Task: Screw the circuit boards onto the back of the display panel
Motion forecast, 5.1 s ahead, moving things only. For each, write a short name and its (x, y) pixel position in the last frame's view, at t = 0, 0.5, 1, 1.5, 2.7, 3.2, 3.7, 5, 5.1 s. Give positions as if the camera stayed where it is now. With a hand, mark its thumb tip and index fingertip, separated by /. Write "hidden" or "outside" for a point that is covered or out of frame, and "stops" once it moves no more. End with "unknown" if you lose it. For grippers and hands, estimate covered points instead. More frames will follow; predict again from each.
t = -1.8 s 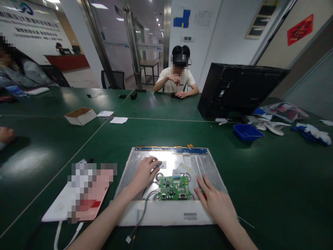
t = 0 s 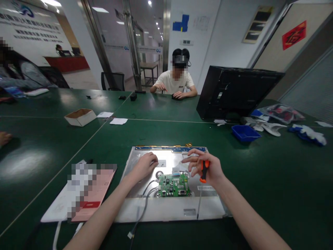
orange and black screwdriver: (203, 179) (201, 176) (198, 176) (196, 177) (195, 180) (195, 178) (194, 177) (173, 160) (172, 160)
left hand: (157, 162)/(157, 164) (160, 170)/(161, 170) (159, 175)/(162, 175) (160, 176)/(162, 176) stops
right hand: (198, 159)/(190, 155) (198, 158)/(195, 162) (197, 158)/(193, 161) (195, 160)/(193, 164) (195, 162)/(192, 167) (195, 161)/(192, 166) (195, 160)/(193, 165) (172, 160)/(174, 153) (172, 162)/(173, 154)

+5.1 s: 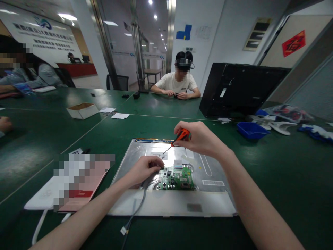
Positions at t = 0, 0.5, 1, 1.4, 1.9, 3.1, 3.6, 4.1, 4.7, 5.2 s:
orange and black screwdriver: (176, 140) (178, 140) (176, 142) (175, 145) (170, 146) (165, 148) stops
right hand: (175, 145)/(176, 137) (178, 143)/(178, 135) (176, 146)/(176, 137) (173, 150)/(173, 139) (167, 153)/(168, 139) (162, 152)/(161, 142) (167, 153)/(161, 145) (166, 152)/(160, 145) stops

